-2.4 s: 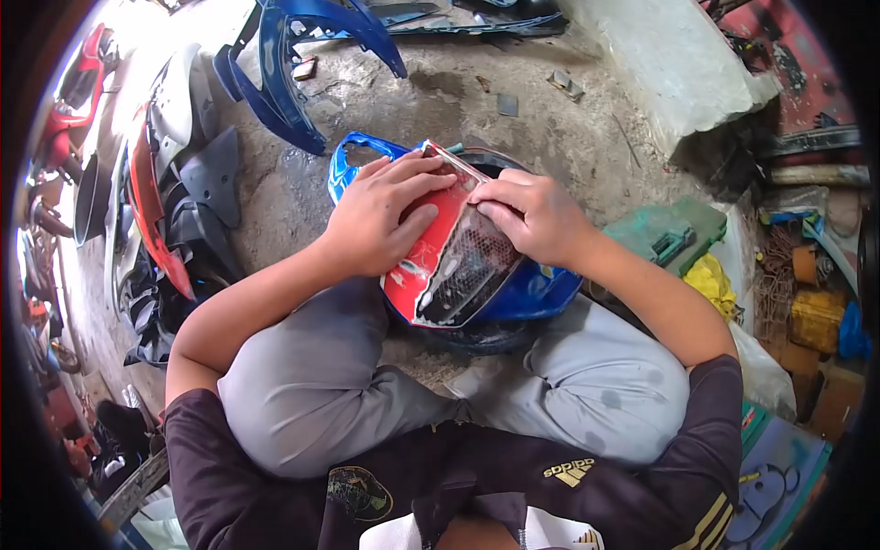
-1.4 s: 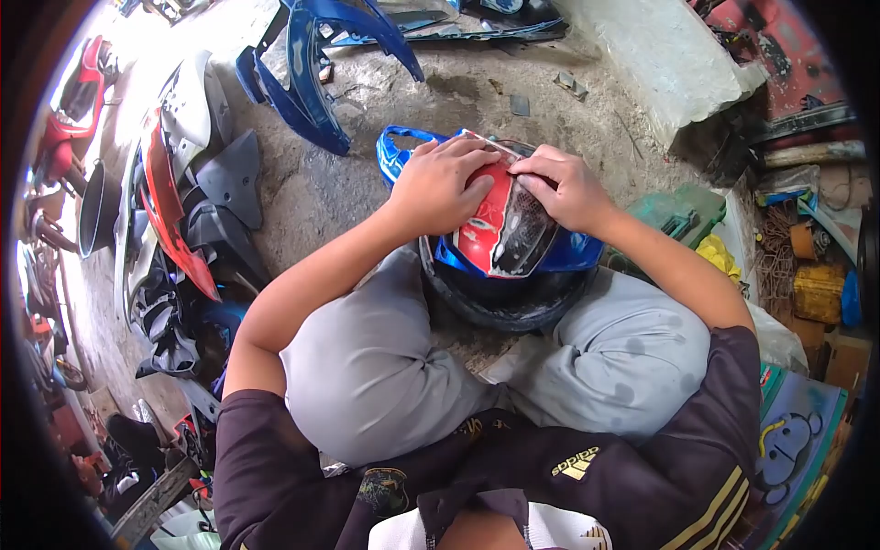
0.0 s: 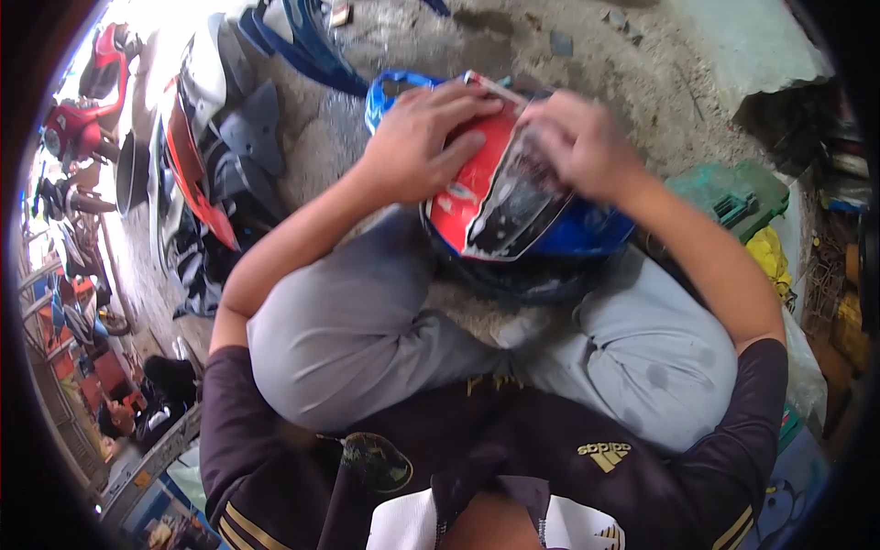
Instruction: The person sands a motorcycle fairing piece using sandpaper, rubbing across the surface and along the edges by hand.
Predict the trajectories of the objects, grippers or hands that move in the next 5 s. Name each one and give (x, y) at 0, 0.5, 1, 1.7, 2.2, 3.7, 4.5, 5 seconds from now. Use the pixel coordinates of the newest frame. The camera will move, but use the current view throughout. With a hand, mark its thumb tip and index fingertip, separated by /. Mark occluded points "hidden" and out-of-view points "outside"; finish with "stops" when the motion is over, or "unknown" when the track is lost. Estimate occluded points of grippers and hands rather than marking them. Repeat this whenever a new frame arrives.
red, black and blue motorcycle fairing: (492, 181) (490, 182) (493, 185) (493, 185) (491, 185) (493, 184) (495, 179) (489, 199)
small piece of sandpaper: hidden (517, 127) (516, 135) (518, 134) (497, 182) (518, 125) hidden hidden
left hand: (472, 140)/(491, 101) (475, 137)/(495, 101) (473, 140)/(490, 102) (475, 140)/(492, 101) (474, 139)/(491, 100) (475, 141)/(495, 101) (474, 139)/(494, 100) (469, 166)/(495, 122)
right hand: (536, 130)/(528, 121) (530, 128)/(521, 117) (526, 136)/(515, 124) (530, 140)/(521, 128) (519, 177)/(504, 164) (530, 134)/(523, 120) (525, 150)/(514, 138) (523, 179)/(514, 169)

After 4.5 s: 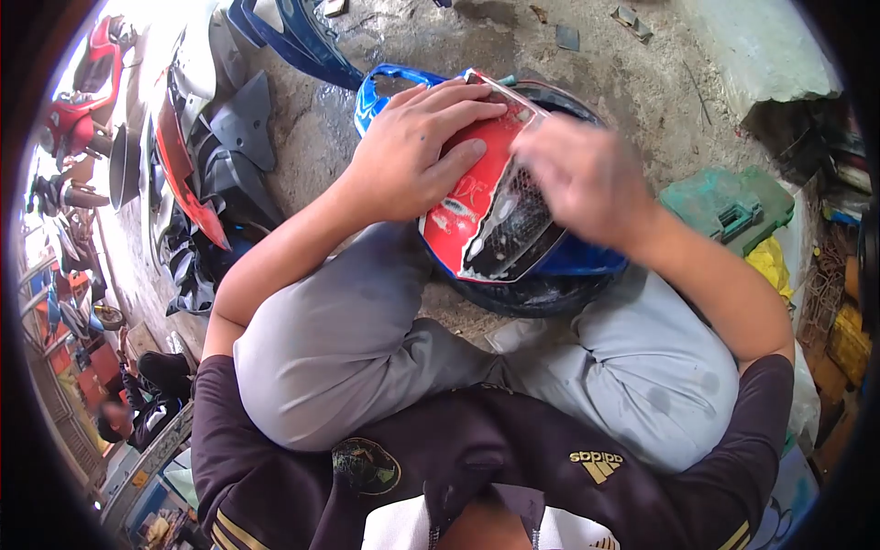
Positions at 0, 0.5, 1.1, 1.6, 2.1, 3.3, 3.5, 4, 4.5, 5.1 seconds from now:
red, black and blue motorcycle fairing: (495, 192) (488, 214) (491, 192) (487, 199) (500, 193) stops
left hand: (474, 148)/(497, 104) (467, 178)/(497, 129) (465, 175)/(495, 121) (469, 166)/(495, 119) stops
right hand: (530, 162)/(518, 149) (527, 195)/(517, 184) (529, 203)/(514, 195) (532, 193)/(519, 180) (546, 154)/(538, 140) (530, 197)/(515, 185) (533, 200)/(512, 185) (528, 205)/(508, 188) (556, 157)/(545, 131) (542, 163)/(538, 156)

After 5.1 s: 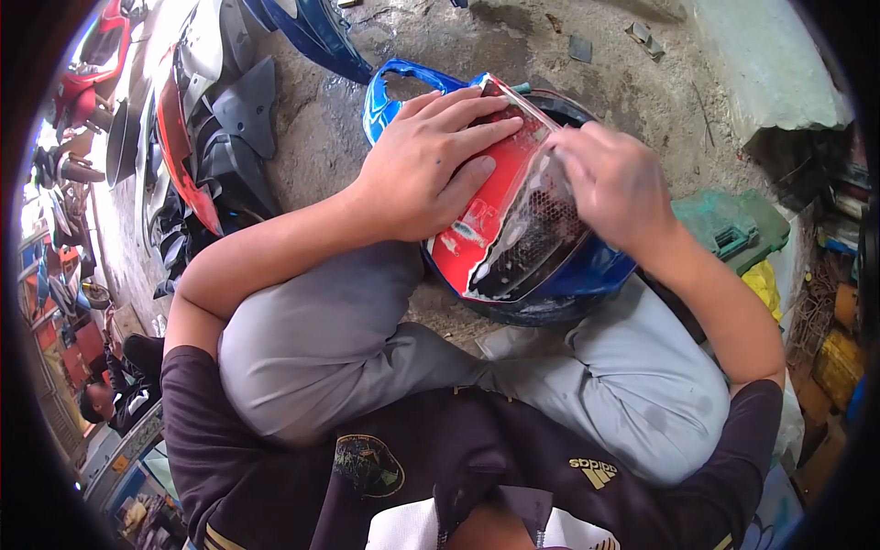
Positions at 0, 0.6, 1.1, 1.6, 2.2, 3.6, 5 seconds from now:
small piece of sandpaper: (553, 146) (554, 142) (556, 140) (554, 145) (553, 151) hidden (529, 209)
right hand: (557, 175)/(553, 168) (532, 235)/(513, 216) (562, 168)/(556, 154) (533, 251)/(518, 226) (557, 175)/(547, 164) (554, 174)/(543, 165) (554, 220)/(529, 198)

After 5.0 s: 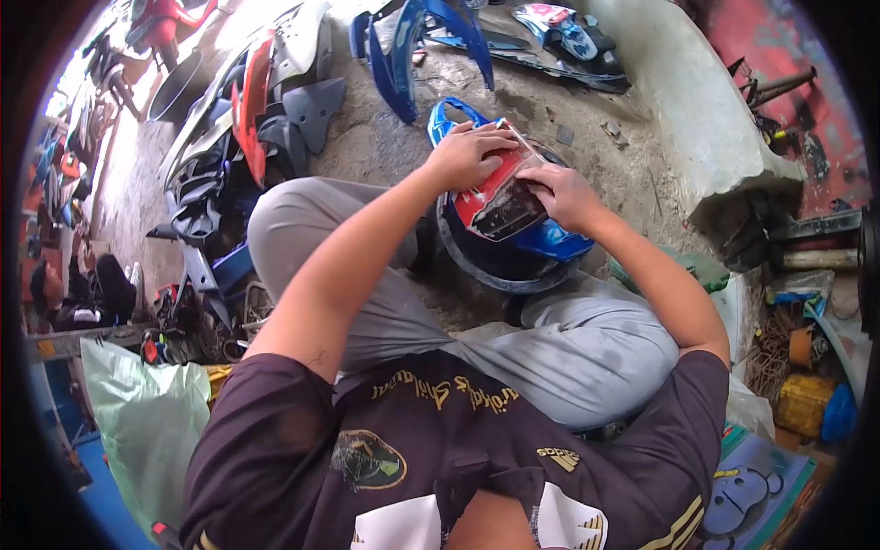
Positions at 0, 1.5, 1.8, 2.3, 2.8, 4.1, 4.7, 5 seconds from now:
small piece of sandpaper: (520, 180) hidden hidden hidden (516, 178) (521, 178) (545, 183) (523, 168)
right hand: (533, 187)/(521, 174) (526, 189)/(516, 178) (512, 201)/(509, 194) (520, 190)/(511, 182) (519, 188)/(514, 185) (538, 189)/(528, 176) (552, 189)/(549, 183) (532, 171)/(528, 162)

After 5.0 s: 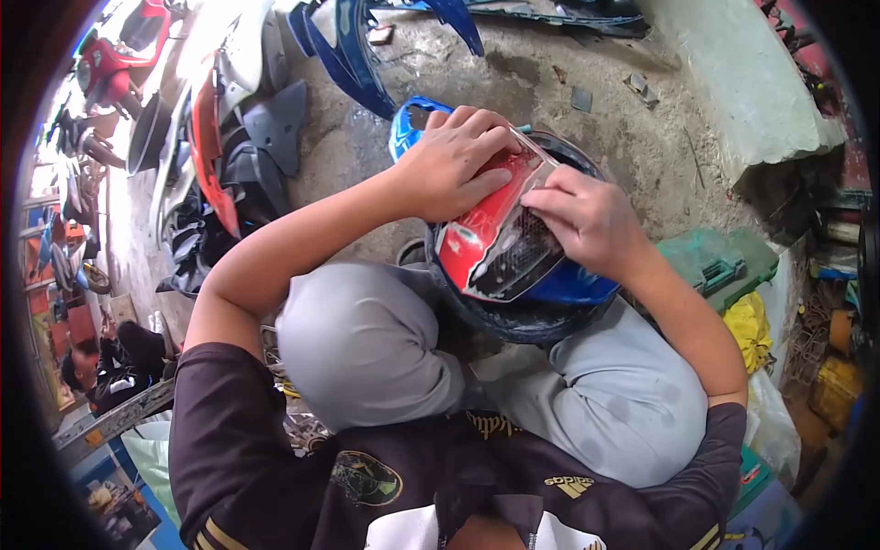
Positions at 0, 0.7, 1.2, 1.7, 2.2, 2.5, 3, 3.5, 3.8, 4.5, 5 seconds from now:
small piece of sandpaper: (527, 206) (516, 218) (508, 226) (526, 198) (543, 172) (549, 172) hidden hidden hidden hidden hidden
right hand: (542, 208)/(533, 197) (547, 209)/(533, 192) (534, 232)/(524, 209) (538, 224)/(528, 203) (543, 212)/(538, 189) (551, 208)/(542, 185) (533, 237)/(529, 223) (544, 209)/(541, 194) (543, 215)/(535, 197) (543, 203)/(538, 187) (539, 217)/(531, 198)

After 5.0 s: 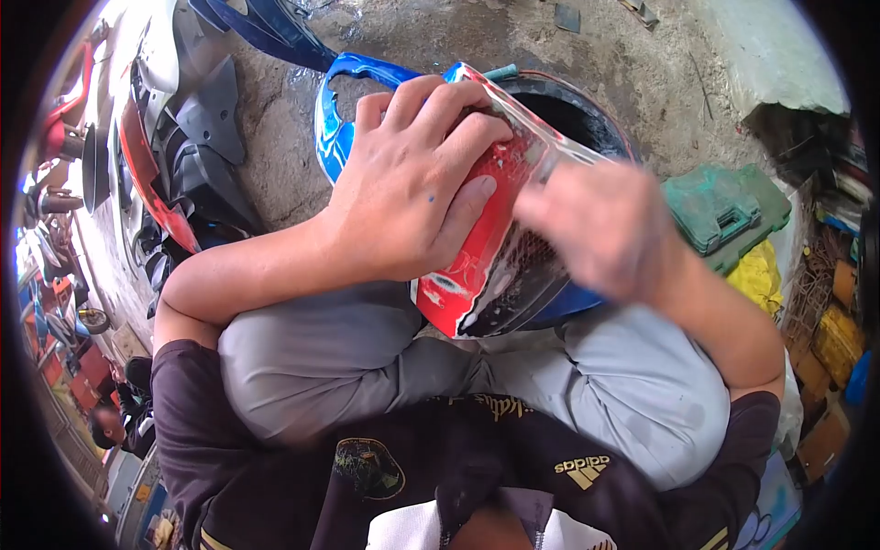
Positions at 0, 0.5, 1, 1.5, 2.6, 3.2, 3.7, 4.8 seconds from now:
red, black and blue motorcycle fairing: (499, 214) (496, 212) (500, 212) (503, 214) (503, 212) (502, 217) (498, 217) (502, 232)
small piece of sandpaper: hidden hidden hidden (552, 146) hidden hidden (505, 242) (588, 149)
right hand: (546, 225)/(533, 198) (537, 238)/(529, 209) (556, 207)/(542, 183) (558, 199)/(546, 164) (551, 272)/(534, 244) (548, 232)/(534, 200) (538, 258)/(525, 229) (598, 163)/(596, 145)

